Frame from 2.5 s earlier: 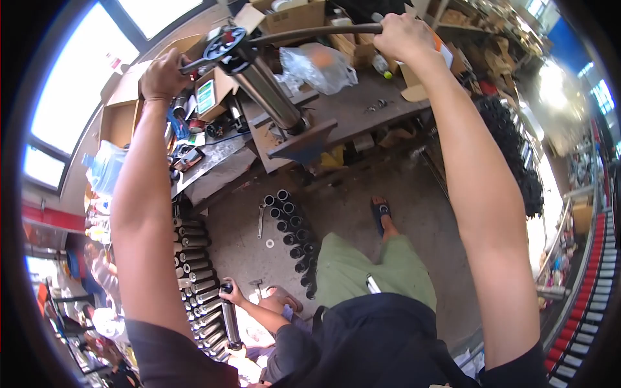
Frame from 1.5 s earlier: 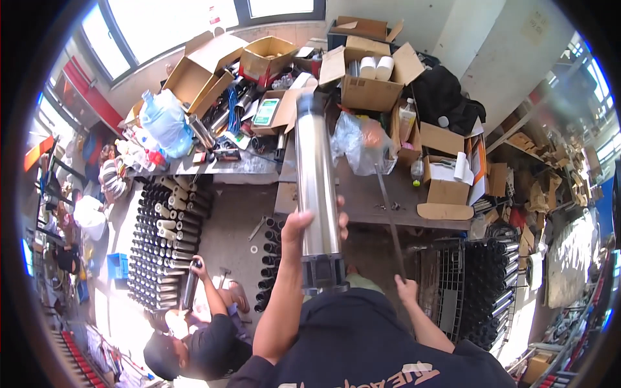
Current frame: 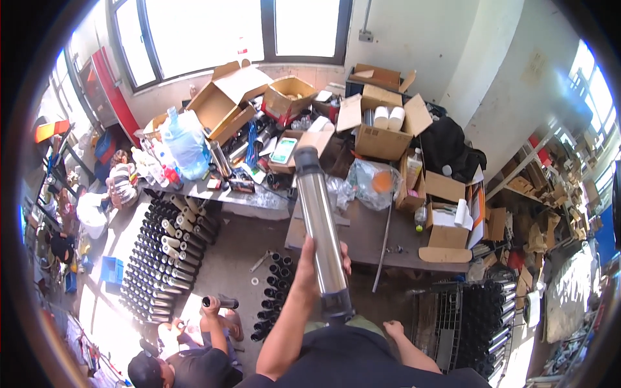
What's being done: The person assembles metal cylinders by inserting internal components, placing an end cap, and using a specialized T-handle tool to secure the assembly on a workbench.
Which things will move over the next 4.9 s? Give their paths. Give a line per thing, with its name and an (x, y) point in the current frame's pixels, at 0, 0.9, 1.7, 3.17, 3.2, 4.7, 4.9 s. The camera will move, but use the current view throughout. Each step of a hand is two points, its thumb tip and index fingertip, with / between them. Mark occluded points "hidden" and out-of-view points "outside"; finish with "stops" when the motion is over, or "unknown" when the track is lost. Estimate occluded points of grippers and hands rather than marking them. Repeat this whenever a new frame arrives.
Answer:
steel cylinder with black end caps: (321, 231) (322, 223) (473, 333) hidden hidden hidden hidden
long metal rod: (383, 244) (383, 244) (383, 244) (383, 265) (383, 264) (393, 280) (383, 269)
steel cylinder with black end caps: hidden hidden hidden (265, 351) (267, 352) (309, 197) (314, 206)
left hand: (303, 235)/(343, 247) (318, 221)/(325, 217) (433, 313)/(436, 301) (278, 350)/(267, 351) (275, 351)/(265, 351) (313, 169)/(302, 169) (330, 190)/(311, 183)
right hand: (383, 323)/(386, 323) (370, 325)/(373, 325) (458, 342)/(455, 342) (397, 277)/(397, 279) (397, 275)/(395, 276) (394, 336)/(397, 346) (391, 330)/(394, 341)

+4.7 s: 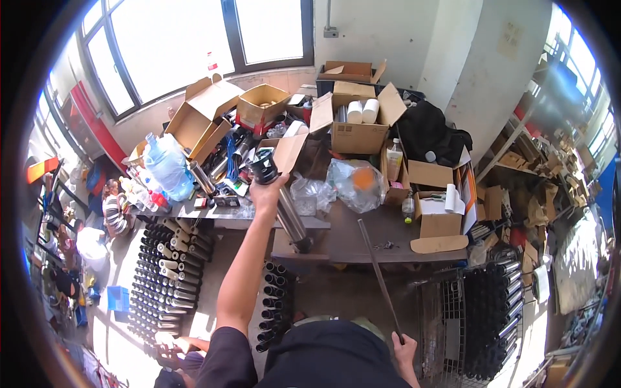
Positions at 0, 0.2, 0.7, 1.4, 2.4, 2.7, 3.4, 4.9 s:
long metal rod: (381, 279) (367, 270) (373, 227) (366, 170) (224, 259) (360, 200) hidden (234, 204)
steel cylinder with black end caps: (284, 206) (287, 215) (298, 218) (302, 222) (296, 220) (304, 227) (292, 229) (283, 217)
left hand: (283, 177)/(274, 178) (301, 196)/(281, 191) (313, 222)/(314, 201) (333, 207)/(317, 193) (327, 202)/(310, 196) (333, 216)/(314, 202) (328, 204)/(310, 199) (316, 207)/(283, 213)
right hand: (394, 335)/(399, 345) (388, 330)/(394, 340) (439, 263)/(447, 259) (376, 121)/(378, 121) (251, 293)/(235, 288) (353, 125)/(353, 125) (205, 230)/(195, 230) (188, 227)/(189, 226)

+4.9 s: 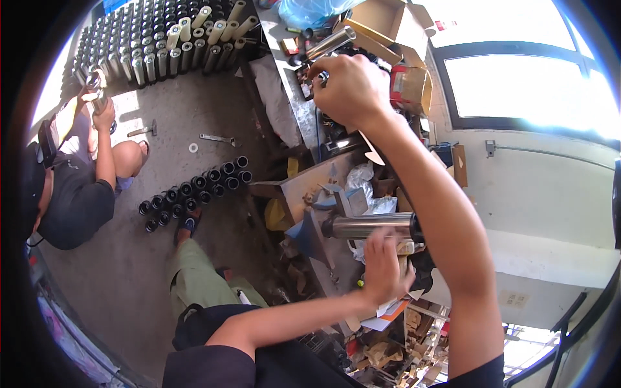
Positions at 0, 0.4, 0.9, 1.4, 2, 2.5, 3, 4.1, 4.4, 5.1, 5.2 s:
long metal rod: (373, 150) (448, 197) (394, 212) (403, 165) (416, 239) (411, 258) (399, 260) (330, 255) (336, 251) (332, 260) (332, 260)
steel cylinder with black end caps: (376, 227) (376, 227) (376, 227) (376, 227) (376, 227) (376, 227) (379, 219) (438, 293) (426, 291) (429, 309) (436, 312)
left hand: (412, 264)/(397, 234) (424, 290)/(413, 304) (400, 274)/(399, 265) (384, 174)/(375, 169) (415, 158)/(411, 156) (431, 162)/(416, 150) (373, 193)/(379, 201) (415, 240)/(398, 261) (405, 236)/(395, 268) (405, 259)/(417, 283) (408, 261)/(418, 291)
right hand: (320, 82)/(316, 80) (441, 97)/(436, 98) (435, 143)/(432, 142) (457, 182)/(454, 190) (441, 309)/(430, 314) (421, 350)/(407, 353) (415, 323)/(409, 327) (292, 280)/(289, 279) (297, 275)/(289, 274) (284, 293)/(275, 295) (280, 293)/(272, 296)

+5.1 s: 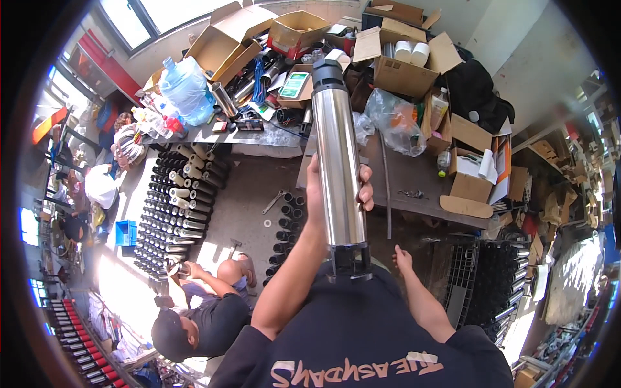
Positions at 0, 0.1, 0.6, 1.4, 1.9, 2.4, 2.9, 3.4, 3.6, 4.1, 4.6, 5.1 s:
long metal rod: (387, 184) (387, 184) (387, 184) (387, 184) (387, 184) (387, 184) (387, 184) (387, 184) (393, 210) (396, 210) (412, 213) (416, 224)
steel cylinder with black end caps: (339, 170) (334, 168) (332, 173) (324, 155) (473, 270) (515, 318) (516, 306) hidden hidden hidden hidden hidden
steel cylinder with black end caps: hidden hidden hidden hidden hidden hidden hidden (281, 285) (282, 288) (299, 287) (293, 237) (319, 135)
left hand: (314, 154)/(356, 152) (309, 155)/(354, 159) (311, 163)/(342, 179) (311, 156)/(322, 154) (450, 220)/(447, 217) (446, 232)/(437, 225) (329, 262)/(322, 266) (310, 286)/(303, 290) (295, 288)/(284, 290) (303, 291)/(304, 300) (334, 232)/(315, 212) (323, 98)/(315, 99)
right hand: (396, 245)/(394, 253) (394, 248)/(393, 255) (402, 257)/(402, 260) (391, 257)/(390, 257) (443, 284)/(440, 279) (501, 319)/(501, 327) (501, 305)/(503, 308) (411, 235)/(421, 228) (405, 221)/(406, 220) (405, 223)/(404, 228) (425, 257)/(429, 267) (415, 283)/(417, 293)

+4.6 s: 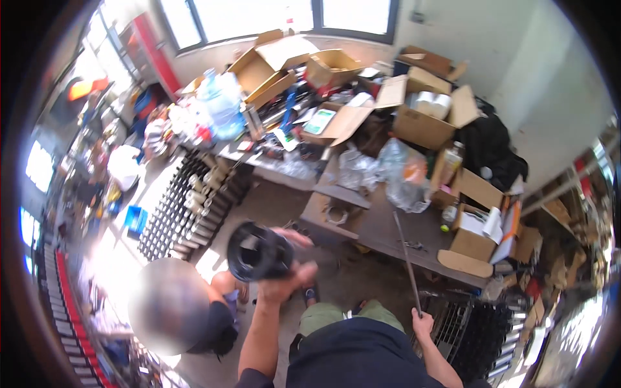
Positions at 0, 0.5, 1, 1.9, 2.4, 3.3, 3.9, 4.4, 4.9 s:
long metal rod: (408, 264) (406, 274) (393, 249) (368, 194) (350, 158) (310, 156) (374, 152) (259, 198) (353, 129)
steel cylinder with black end caps: (277, 257) (328, 175) (343, 184) (323, 190) (327, 188) (331, 181) (336, 178) (329, 178) (321, 182)
left hand: (313, 262)/(300, 241) (337, 141)/(330, 141) (355, 199)/(357, 181) (356, 175)/(341, 160) (355, 174)/(340, 161) (352, 169)/(336, 158) (357, 173)/(341, 161) (354, 170)/(337, 161) (340, 170)/(324, 159)
right hand: (414, 308)/(417, 319) (398, 331)/(397, 342) (408, 319)/(410, 329) (258, 145)/(247, 138) (418, 275)/(424, 240) (426, 238)/(420, 231) (416, 93)/(412, 93) (236, 238)/(234, 233) (441, 142)/(446, 145)

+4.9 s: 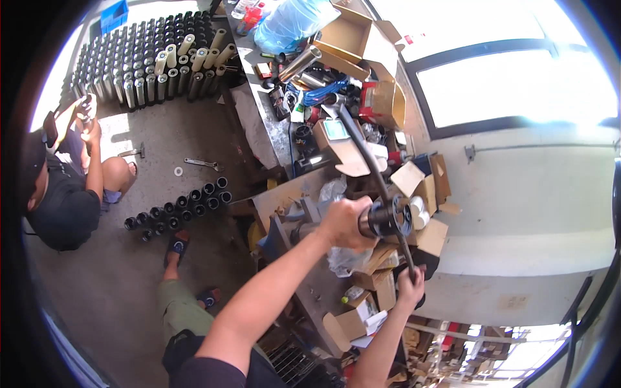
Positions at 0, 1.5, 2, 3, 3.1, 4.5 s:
long metal rod: (382, 189) (370, 220) (381, 189) (370, 254) (374, 257) (338, 265)
steel cylinder with black end caps: (349, 225) (358, 234) (358, 234) (358, 234) (358, 234) (365, 231)
left hand: (375, 236)/(371, 211) (357, 246)/(361, 238) (319, 193)/(305, 186) (383, 132)/(373, 126) (386, 137)/(377, 130) (366, 255)/(377, 232)
right hand: (423, 270)/(426, 276) (414, 193)/(411, 195) (429, 186)/(419, 182) (390, 304)/(381, 323) (384, 310)/(378, 330) (217, 290)/(196, 309)

